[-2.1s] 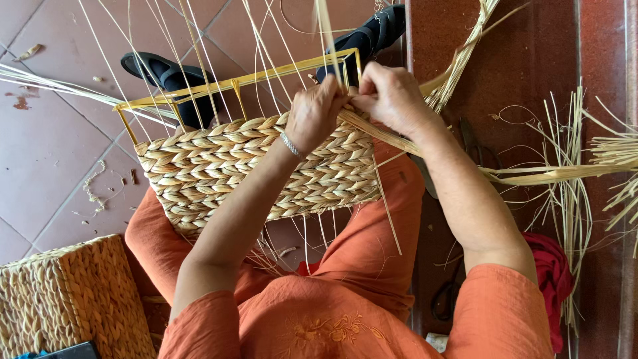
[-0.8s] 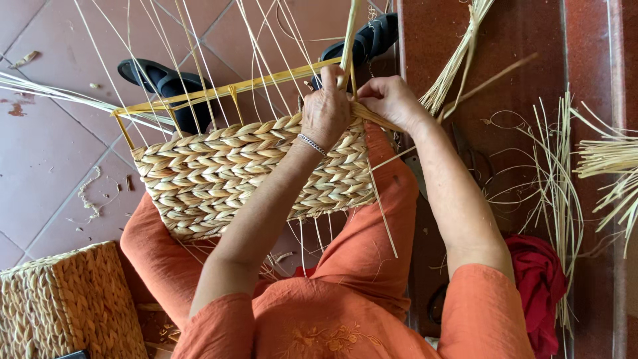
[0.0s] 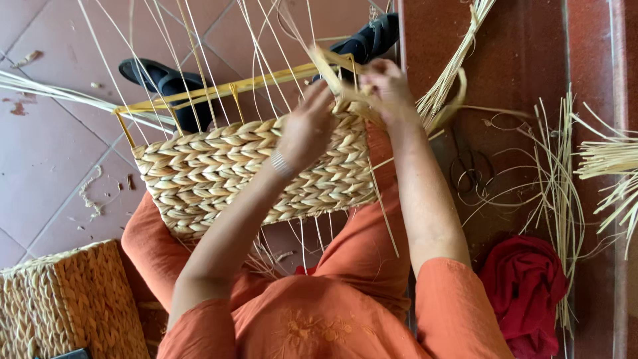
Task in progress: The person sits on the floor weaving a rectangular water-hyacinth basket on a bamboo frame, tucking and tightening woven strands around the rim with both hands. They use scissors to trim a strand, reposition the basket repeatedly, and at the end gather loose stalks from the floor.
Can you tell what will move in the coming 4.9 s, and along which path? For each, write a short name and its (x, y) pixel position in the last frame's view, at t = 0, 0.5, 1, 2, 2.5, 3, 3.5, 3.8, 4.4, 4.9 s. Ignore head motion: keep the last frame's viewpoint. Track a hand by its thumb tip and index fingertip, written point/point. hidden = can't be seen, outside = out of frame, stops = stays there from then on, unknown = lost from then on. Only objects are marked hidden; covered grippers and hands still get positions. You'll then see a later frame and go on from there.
partly woven basket on yellow frame: (254, 158) (255, 160) (259, 162) (233, 156) (226, 145) (227, 144) (228, 142) (233, 139) (267, 152) (267, 152)
short thin reed stick: hidden hidden hidden hidden hidden hidden (474, 226) (478, 260) (427, 238) (396, 247)
flat water-hyacinth weaving strands: (359, 92) (383, 112) (385, 112) (395, 123) (388, 127) stops
left hand: (332, 116)/(337, 89) (121, 168)/(129, 163) (137, 166)/(155, 171) (121, 164)/(126, 160) (115, 152)/(120, 150) unknown
right hand: (370, 71)/(370, 67) (409, 71)/(398, 80) (442, 75)/(428, 91) (486, 118)/(487, 115) (552, 232)/(551, 231) (539, 227)/(535, 223) (477, 256)/(473, 252) (457, 272)/(452, 273) (403, 247)/(400, 245) (452, 237)/(440, 233)

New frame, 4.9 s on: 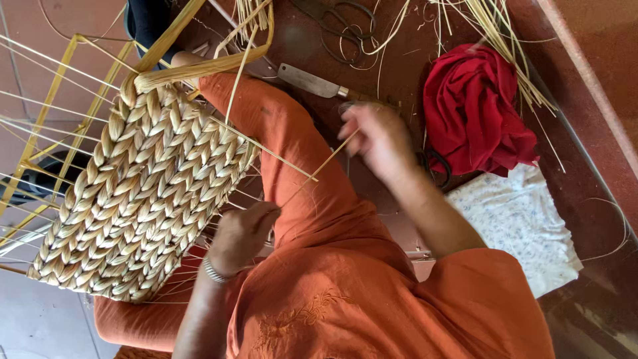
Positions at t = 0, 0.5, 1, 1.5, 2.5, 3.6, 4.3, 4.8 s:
short thin reed stick: (324, 165) (248, 125) (248, 120) (246, 120) (300, 128) stops
long thin reed stick: hidden hidden hidden (440, 17) (325, 56) (319, 71) (313, 80) (309, 78)
left hand: (275, 213)/(275, 211) (251, 200)/(256, 191) (255, 197)/(259, 190) (255, 198)/(259, 191) (292, 196)/(297, 191) (301, 191)/(305, 185) (295, 191)/(300, 188) (296, 195)/(298, 191)
right hand: (368, 113)/(357, 118) (466, 30)/(456, 32) (448, 22)/(446, 26) (462, 61)/(467, 35) (318, 120)/(319, 115) (310, 120)/(313, 115) (308, 104)/(311, 102) (304, 103)/(306, 100)

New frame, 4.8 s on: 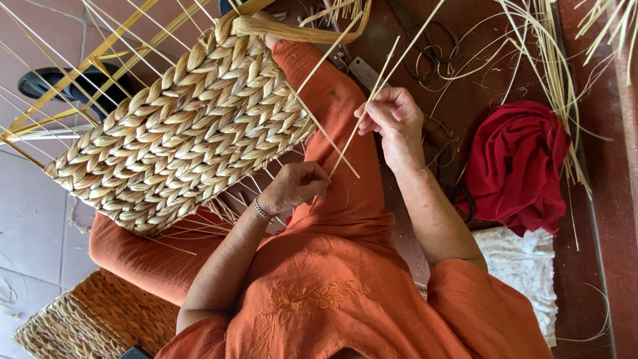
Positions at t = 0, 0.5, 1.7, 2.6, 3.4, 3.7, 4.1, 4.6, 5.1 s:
short thin reed stick: (359, 122) (342, 128) (348, 84) (379, 66) (318, 82) (306, 94) (335, 72) (340, 69) (293, 76)
long thin reed stick: (387, 80) (372, 76) (357, 44) (390, 10) (307, 10) (286, 50) (326, 6) (347, 19) (283, 56)
flat water-hyacinth weaving strands: (297, 33) (297, 33) (297, 33) (327, 34) outside (321, 10) (346, 12) outside (319, 23)
left hand: (325, 185)/(327, 182) (339, 130)/(342, 127) (306, 104)/(312, 96) (292, 26)/(292, 21) outside outside (283, 27)/(291, 19) outside outside
right hand: (372, 101)/(375, 99) (354, 105)/(360, 101) (353, 56)/(351, 50) (383, 30)/(382, 26) (311, 34)/(308, 26) (275, 25)/(276, 20) (328, 10)/(328, 3) outside (258, 4)/(256, 0)

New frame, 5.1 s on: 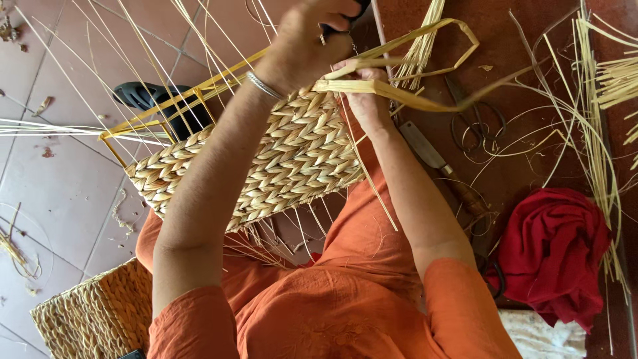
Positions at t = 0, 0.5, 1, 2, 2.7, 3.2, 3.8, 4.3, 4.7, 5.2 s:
short thin reed stick: (350, 128) (359, 155) (345, 146) (368, 165) (372, 164) (367, 159) (360, 150) (362, 156) hidden hidden
flat water-hyacinth weaving strands: (384, 90) (376, 93) (383, 96) (364, 66) (315, 85) (302, 90) (305, 65) (316, 83) (324, 59) (304, 61)
left hand: (351, 38)/(359, 7) (332, 24)/(335, 12) (362, 64)/(345, 56) (242, 126)/(256, 114) (264, 155)/(275, 134) (292, 171)/(308, 160) (319, 75)/(313, 74) (322, 48)/(317, 66) (328, 82)/(328, 78) (324, 79)/(316, 64)
right hand: (334, 66)/(333, 63) (331, 78)/(328, 73) (331, 78)/(330, 87) (337, 71)/(334, 68) (333, 58)/(337, 65) (318, 52)/(314, 52) (329, 34)/(318, 51) (339, 34)/(317, 49) (347, 37)/(328, 47) (287, 89)/(293, 76)

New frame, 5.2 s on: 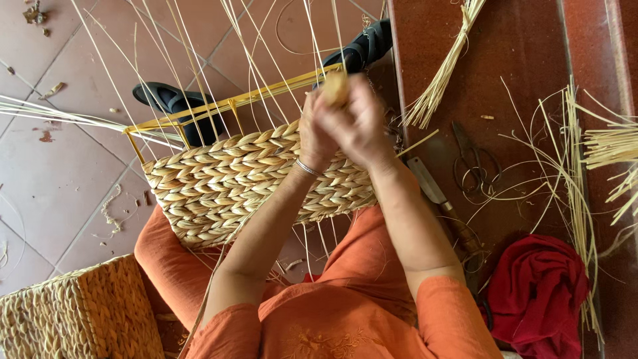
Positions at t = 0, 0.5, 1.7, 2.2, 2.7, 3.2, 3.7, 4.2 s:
flat water-hyacinth weaving strands: (336, 90) (235, 153) (298, 129) (270, 116) (314, 55) (290, 103) (295, 129) (278, 140)
left hand: (347, 108)/(342, 94) (275, 119)/(289, 117) (272, 171)/(267, 162) (267, 125)/(286, 110) (337, 77)/(332, 75) (307, 114)/(325, 109) (292, 146)/(285, 137) (237, 155)/(224, 165)
right hand: (322, 113)/(328, 102) (312, 131)/(313, 115) (351, 96)/(351, 88) (346, 100)/(342, 96) (351, 93)/(352, 87) (341, 90)/(340, 96) (341, 90)/(344, 92) (339, 89)/(341, 78)

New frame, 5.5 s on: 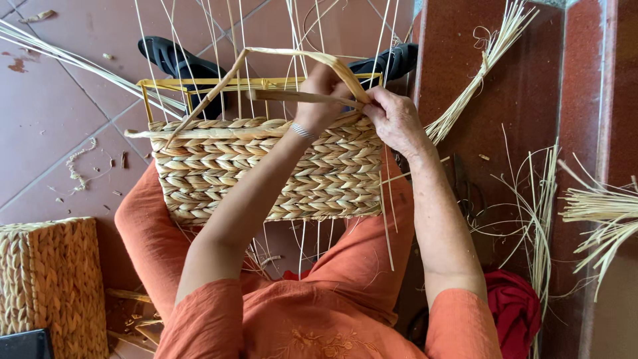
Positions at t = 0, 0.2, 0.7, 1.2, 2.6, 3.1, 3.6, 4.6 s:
flat water-hyacinth weaving strands: (319, 80) (297, 105) (299, 116) (308, 124) (295, 74) (291, 120) (289, 123) (272, 104)
left hand: (348, 83)/(343, 74) (304, 100)/(326, 102) (295, 120)/(287, 104) (281, 131)/(276, 133) (300, 95)/(318, 105) (272, 116)/(265, 108) (256, 130)/(246, 123) (313, 104)/(312, 101)
right hand: (364, 106)/(363, 99) (359, 99)/(357, 95) (352, 103)/(354, 108) (352, 96)/(360, 97) (345, 98)/(346, 98) (336, 100)/(339, 107) (340, 95)/(346, 85) (338, 104)/(338, 101)

